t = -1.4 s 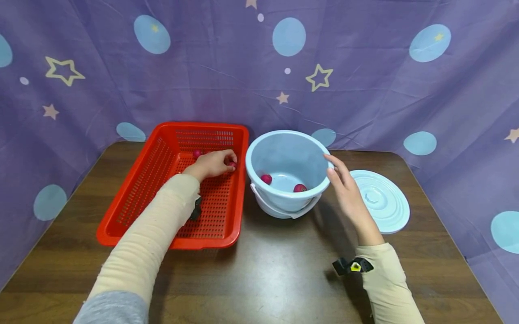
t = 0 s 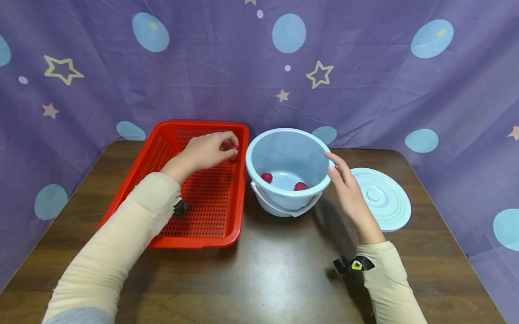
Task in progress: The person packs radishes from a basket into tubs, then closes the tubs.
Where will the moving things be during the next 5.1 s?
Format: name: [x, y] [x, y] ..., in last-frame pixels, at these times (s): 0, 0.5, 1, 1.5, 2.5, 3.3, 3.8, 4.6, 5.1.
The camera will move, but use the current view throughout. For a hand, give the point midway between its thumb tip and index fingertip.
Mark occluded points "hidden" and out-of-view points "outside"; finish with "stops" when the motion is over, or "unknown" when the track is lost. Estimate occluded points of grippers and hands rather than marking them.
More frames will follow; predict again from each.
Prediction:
red radish: [234, 148] [236, 139] [251, 133] [276, 149] [302, 180] hidden hidden hidden hidden
left hand: [231, 150] [234, 139] [248, 135] [275, 152] [300, 183] [267, 152] [236, 140] [233, 146] [231, 154]

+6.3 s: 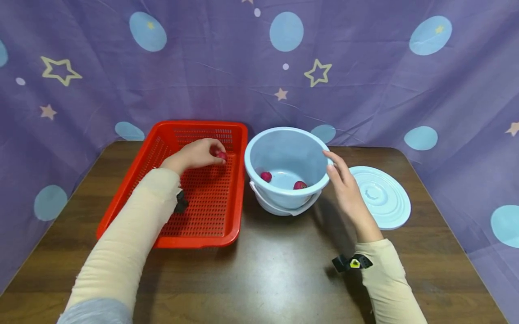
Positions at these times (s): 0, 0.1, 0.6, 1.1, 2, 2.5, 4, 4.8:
red radish: [221, 156] [219, 154] [223, 146] [237, 136] [285, 141] [310, 152] hidden hidden
left hand: [218, 158] [217, 157] [220, 147] [235, 137] [283, 144] [307, 155] [287, 154] [234, 143]

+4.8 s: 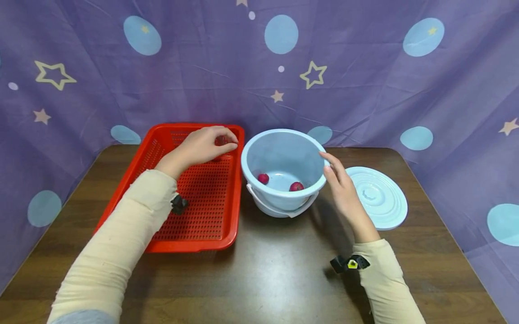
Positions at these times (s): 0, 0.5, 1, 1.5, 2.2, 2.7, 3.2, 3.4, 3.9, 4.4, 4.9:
red radish: [216, 156] [216, 156] [216, 156] [217, 156] [218, 146] [221, 137] [227, 130] [231, 129] [245, 135] [257, 148] [260, 155]
left hand: [230, 145] [214, 149] [214, 153] [213, 156] [216, 148] [218, 138] [224, 131] [228, 129] [241, 136] [253, 150] [256, 158]

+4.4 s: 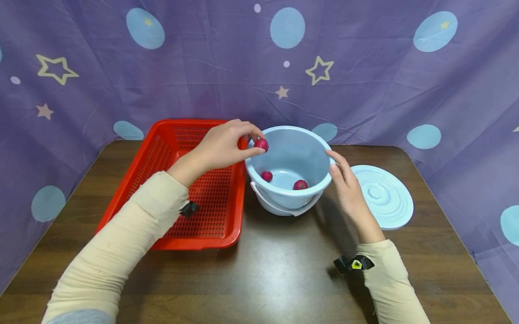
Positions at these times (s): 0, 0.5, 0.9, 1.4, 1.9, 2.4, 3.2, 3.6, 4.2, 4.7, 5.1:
red radish: [261, 145] [264, 152] [297, 175] stops
red radish: hidden hidden hidden hidden [197, 153] [197, 153] [197, 153] [196, 153] [197, 145] [208, 133] [221, 130]
left hand: [257, 147] [260, 155] [257, 152] [233, 140] [212, 137] [200, 140] [195, 149] [194, 154] [194, 146] [205, 133] [220, 130]

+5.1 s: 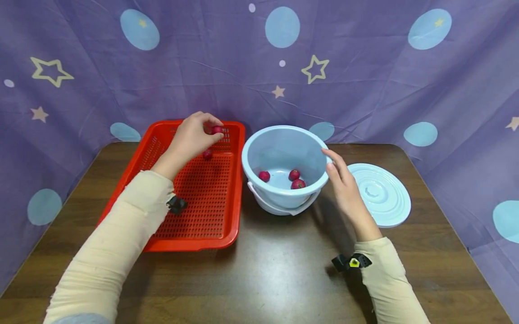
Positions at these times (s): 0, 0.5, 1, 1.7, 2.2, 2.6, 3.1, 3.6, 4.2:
red radish: [217, 131] [238, 130] [255, 133] [276, 150] [282, 161] [282, 161] [281, 183] [281, 183] hidden
left hand: [216, 130] [236, 130] [254, 134] [274, 153] [280, 162] [281, 163] [264, 145] [231, 138] [215, 137]

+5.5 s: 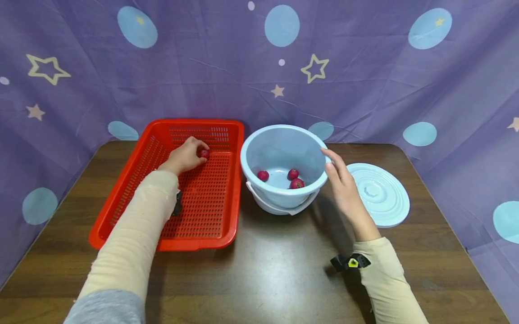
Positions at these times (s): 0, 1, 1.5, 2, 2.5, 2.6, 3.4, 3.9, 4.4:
red radish: [204, 154] [206, 147] [217, 140] [228, 136] [243, 140] [247, 142] [270, 166] [276, 174] hidden
left hand: [201, 155] [204, 149] [215, 142] [226, 136] [242, 141] [247, 143] [268, 169] [273, 176] [276, 175]

